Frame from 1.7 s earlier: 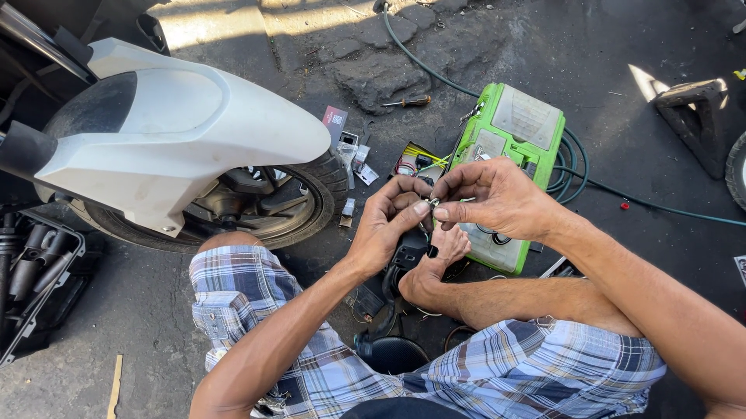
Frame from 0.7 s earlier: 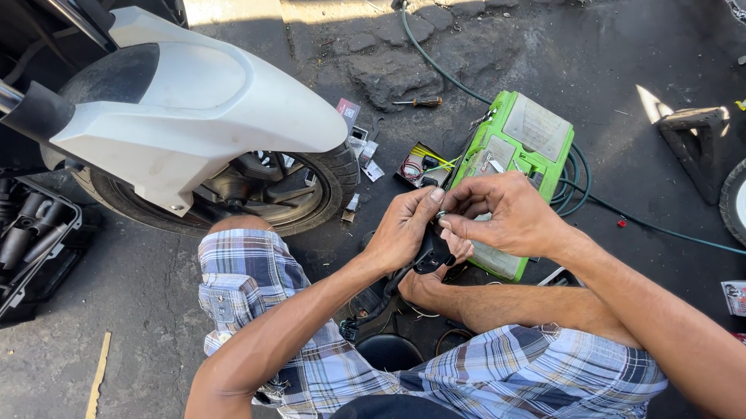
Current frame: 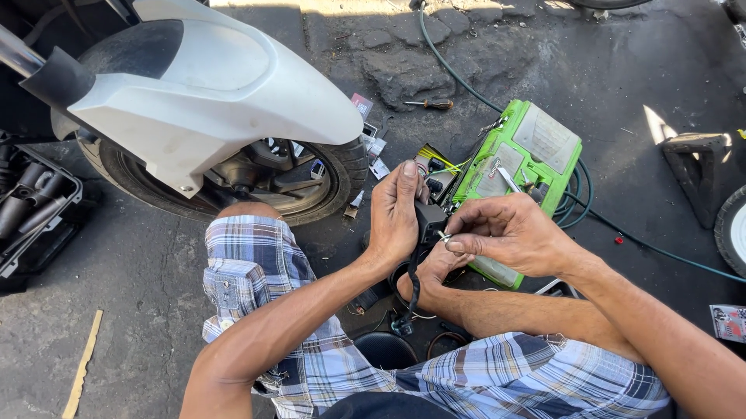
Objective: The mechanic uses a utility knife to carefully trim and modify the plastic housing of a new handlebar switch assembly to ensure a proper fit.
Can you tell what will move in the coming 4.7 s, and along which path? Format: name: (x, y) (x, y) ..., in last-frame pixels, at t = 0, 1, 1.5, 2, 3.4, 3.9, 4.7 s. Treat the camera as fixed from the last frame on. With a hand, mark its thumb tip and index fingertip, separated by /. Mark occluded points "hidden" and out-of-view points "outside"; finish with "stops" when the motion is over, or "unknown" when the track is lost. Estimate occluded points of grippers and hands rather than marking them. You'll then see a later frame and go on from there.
black handlebar switch assembly with cable: (428, 221) (415, 224) (444, 246) (421, 241) (412, 232) (427, 221) (404, 206)
green utility knife: (511, 183) (511, 183) (511, 183) (511, 183) (548, 153) (618, 131) (495, 247)
small silver metal nut: (445, 239) (510, 213) hidden hidden (487, 198) stops
left hand: (403, 163)/(420, 196) (408, 167)/(413, 196) (462, 248)/(460, 247) (432, 207)/(436, 222) (417, 210)/(428, 224) (447, 242)/(440, 218) (431, 214)/(416, 182)
right hand: (454, 241)/(448, 232) (512, 221)/(514, 212) (443, 237)/(434, 234) (477, 212)/(473, 208) (507, 195)/(512, 184) (568, 160)/(577, 143) (504, 258)/(479, 201)

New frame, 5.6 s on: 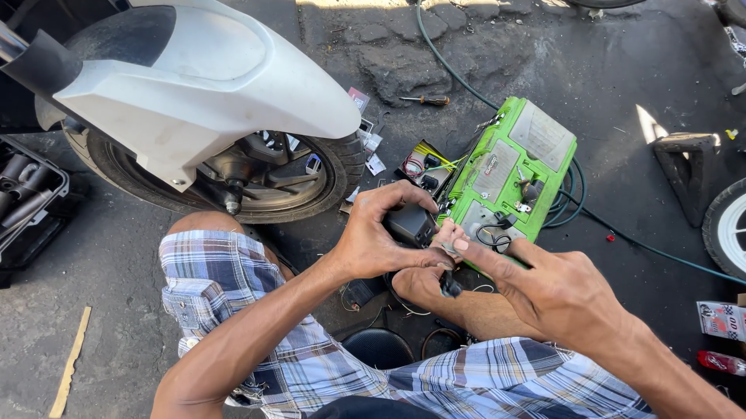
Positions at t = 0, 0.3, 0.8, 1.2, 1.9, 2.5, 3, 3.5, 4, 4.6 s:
black handlebar switch assembly with cable: (409, 225) (412, 233) (412, 239) (410, 239) (410, 240) (416, 244) (419, 244) (425, 257) stops
green utility knife: (508, 263) (503, 266) (499, 268) (494, 265) (487, 265) (488, 267) (506, 260) (497, 266) (488, 275) (486, 269)
left hand: (449, 258)/(433, 212) (450, 271)/(439, 219) (436, 249)/(421, 222) (432, 254)/(417, 224) (428, 258)/(420, 223) (432, 261)/(421, 232) (434, 269)/(429, 237) (443, 286)/(438, 255) (445, 289)/(439, 261) (439, 287)/(427, 258)
right hand: (496, 275)/(462, 245) (499, 276)/(463, 250) (511, 257)/(458, 248) (509, 256)/(456, 251) (504, 254)/(450, 251) (492, 259)/(454, 252) (482, 276)/(470, 247) (469, 266)/(458, 253) (462, 277)/(454, 259) (470, 255)/(453, 249)

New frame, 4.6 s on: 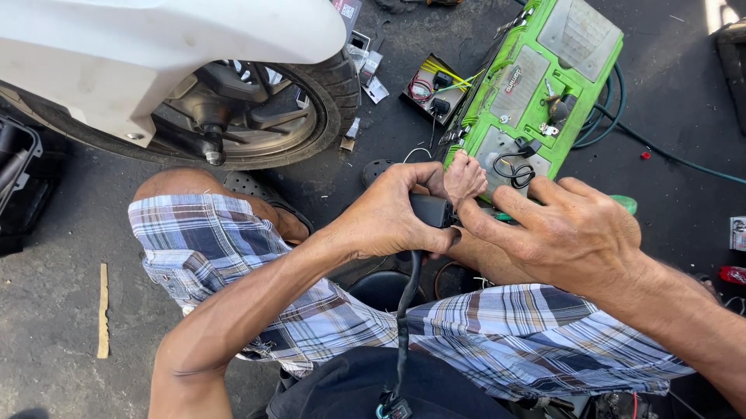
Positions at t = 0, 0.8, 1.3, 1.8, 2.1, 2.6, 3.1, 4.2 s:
black handlebar switch assembly with cable: (429, 211) (431, 212) (432, 201) (452, 209) (447, 208) (447, 204) (449, 202) (450, 191)
green utility knife: (505, 216) (502, 215) (496, 207) (484, 210) (475, 213) (471, 209) (476, 206) (475, 198)
left hand: (448, 243)/(433, 210) (451, 242)/(424, 208) (467, 227)/(449, 191) (477, 220)/(477, 193) (460, 223)/(463, 193) (463, 213)/(452, 189) (461, 205)/(455, 188) (475, 174)/(451, 172)
right hand: (485, 202)/(464, 196) (489, 226)/(469, 206) (500, 219)/(482, 199) (493, 217)/(480, 196) (485, 223)/(474, 199) (483, 219)/(475, 193) (482, 221)/(479, 182) (475, 210)/(462, 160)

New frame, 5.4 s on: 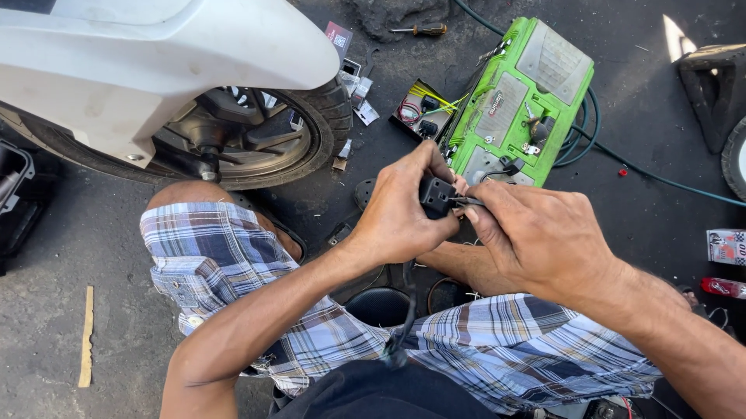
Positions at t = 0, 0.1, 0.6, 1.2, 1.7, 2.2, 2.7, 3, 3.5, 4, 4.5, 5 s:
black handlebar switch assembly with cable: (436, 197) (437, 203) (438, 206) (436, 216) (441, 211) (436, 201) (435, 202) (437, 208) (433, 213) (431, 214) (428, 217) (424, 207)
green utility knife: (470, 203) (467, 206) (459, 212) (456, 217) (461, 213) (461, 214) (459, 214) (456, 220) (496, 232) (542, 246) (550, 234) (554, 193)
left hand: (452, 213)/(450, 180) (451, 224)/(448, 192) (447, 226)/(435, 203) (440, 239)/(450, 209) (463, 214)/(449, 201) (465, 188)/(441, 190) (465, 186)/(440, 188) (448, 213)/(442, 188) (463, 203)/(436, 203) (454, 216)/(437, 202) (428, 240)/(432, 211) (433, 233)/(434, 203)
right hand: (471, 212)/(474, 202) (471, 216)/(478, 210) (461, 212)/(470, 193) (464, 227)/(470, 204) (465, 229)/(465, 197) (473, 230)/(468, 206) (467, 229)/(468, 208) (465, 236)/(467, 212) (478, 228)/(473, 231) (484, 220)/(470, 218) (470, 213)/(458, 209) (476, 196)/(471, 184)

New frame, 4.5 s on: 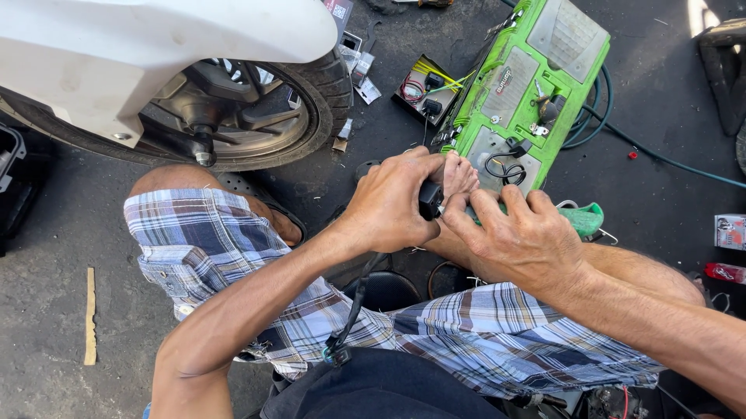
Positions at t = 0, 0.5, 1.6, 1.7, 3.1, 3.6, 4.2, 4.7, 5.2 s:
black handlebar switch assembly with cable: (430, 200) (427, 190) (436, 185) (435, 186) (426, 170) (429, 170) (432, 182) stops
green utility knife: (559, 219) (565, 175) (457, 190) (457, 189) (481, 180) (457, 185) (583, 225) (456, 196) (450, 191)
left hand: (430, 225)/(435, 194) (435, 217)/(436, 185) (456, 204)/(444, 180) (457, 200)/(442, 178) (437, 183)/(433, 154) (436, 181)/(434, 151) (436, 189)/(437, 166) (439, 198)/(436, 172) (443, 204)/(428, 174)
right hand: (474, 196)/(462, 192) (482, 178)/(477, 165) (460, 205)/(457, 152) (459, 204)/(453, 152) (481, 191)/(469, 192) (461, 203)/(464, 179) (477, 198)/(469, 172) (464, 205)/(462, 185) (455, 203)/(461, 157)

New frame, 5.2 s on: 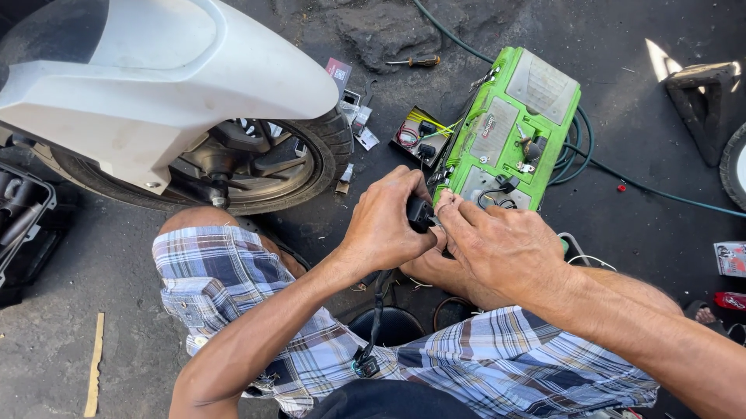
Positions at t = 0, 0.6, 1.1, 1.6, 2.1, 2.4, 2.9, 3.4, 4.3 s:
black handlebar switch assembly with cable: (420, 214) (424, 213) (422, 212) (425, 209) (422, 211) (421, 217) (419, 231) (417, 214) (425, 223)
green utility knife: (438, 225) (444, 219) (447, 218) (446, 224) (558, 246) (549, 238) (521, 234) (452, 230) (442, 239)
left hand: (433, 236)/(417, 210) (425, 229)/(426, 203) (427, 225)/(428, 200) (457, 193)/(425, 200) (432, 223)/(427, 200) (432, 235)/(425, 208) (419, 253)/(420, 234) (425, 232)/(431, 206) (431, 231)/(430, 210)
right hand: (444, 235)/(446, 194) (443, 236)/(454, 213) (445, 225)/(446, 219) (454, 241)/(449, 195) (465, 237)/(458, 219) (466, 222)/(459, 219) (459, 226)/(448, 225) (449, 239)/(447, 223) (446, 253)/(452, 241)

